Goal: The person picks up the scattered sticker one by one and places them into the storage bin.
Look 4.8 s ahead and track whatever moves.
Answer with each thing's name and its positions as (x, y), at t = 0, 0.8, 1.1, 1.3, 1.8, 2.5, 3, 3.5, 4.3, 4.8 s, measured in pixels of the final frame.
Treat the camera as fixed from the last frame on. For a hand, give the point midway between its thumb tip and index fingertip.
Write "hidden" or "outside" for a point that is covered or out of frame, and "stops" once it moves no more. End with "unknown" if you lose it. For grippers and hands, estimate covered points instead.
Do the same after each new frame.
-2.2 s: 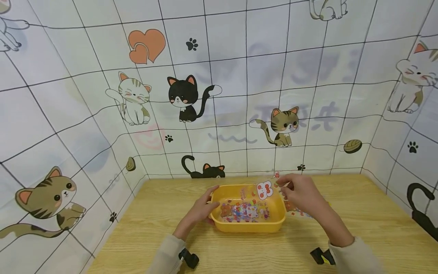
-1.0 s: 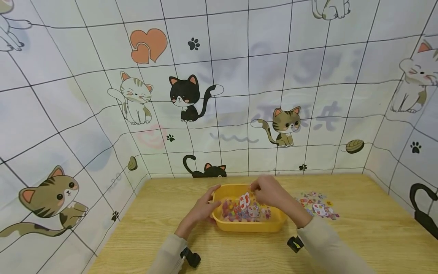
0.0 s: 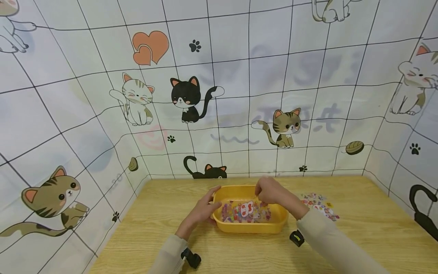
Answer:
right hand: (261, 197) (268, 200) (267, 200) (266, 200) (264, 203) (263, 205) (265, 199) (274, 192) (306, 196) (327, 201)

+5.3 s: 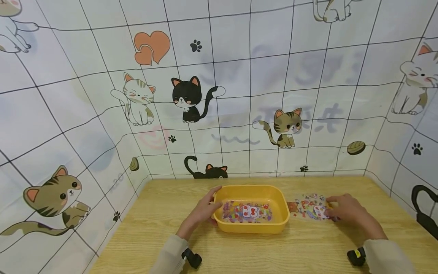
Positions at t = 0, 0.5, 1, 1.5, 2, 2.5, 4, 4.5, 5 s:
clear sticker sheet with brown bear and white cat: (312, 208) (313, 208) (313, 208) (313, 208) (313, 205) (313, 203) (315, 197) (313, 196) (314, 190)
right hand: (329, 206) (333, 209) (334, 207) (335, 210) (339, 199) (338, 195) (340, 188) (338, 186) (340, 183)

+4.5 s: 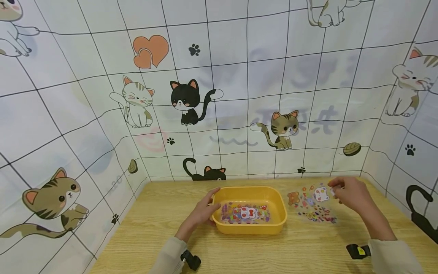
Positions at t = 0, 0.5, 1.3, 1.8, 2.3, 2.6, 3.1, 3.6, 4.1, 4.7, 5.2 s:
clear sticker sheet with brown bear and white cat: (310, 196) (310, 190) (309, 186) (303, 186) (290, 188) (274, 188) (247, 195) (240, 202) (242, 208) (243, 210) (243, 212)
right hand: (335, 187) (336, 183) (334, 178) (328, 178) (313, 179) (294, 179) (264, 183) (252, 191) (256, 195) stops

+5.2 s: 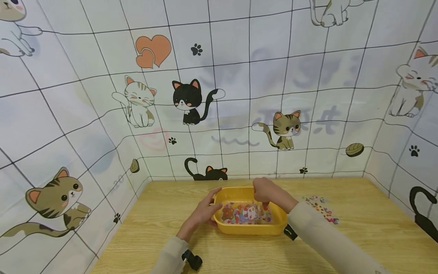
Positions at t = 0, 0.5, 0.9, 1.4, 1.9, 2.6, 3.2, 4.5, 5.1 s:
right hand: (261, 195) (260, 201) (262, 206) (263, 208) (264, 209) (268, 195) (291, 192) (328, 198) (329, 206)

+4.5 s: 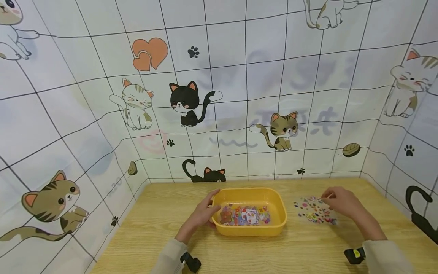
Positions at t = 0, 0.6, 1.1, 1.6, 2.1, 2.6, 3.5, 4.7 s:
clear sticker sheet with small colorful shapes: (314, 209) (314, 209) (314, 209) (313, 207) (313, 208) (312, 205) (312, 198) (308, 193)
right hand: (325, 198) (327, 206) (325, 209) (326, 210) (326, 206) (327, 204) (327, 194) (322, 188)

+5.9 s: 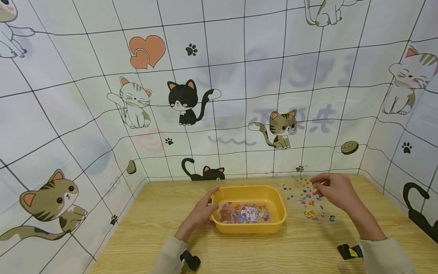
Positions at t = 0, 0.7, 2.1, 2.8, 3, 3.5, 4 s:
clear sticker sheet with small colorful shapes: (302, 190) (298, 191) (267, 192) (249, 198) (246, 201) (245, 208) (244, 210)
right hand: (315, 184) (310, 185) (276, 186) (255, 189) (255, 190) (258, 198) (258, 202)

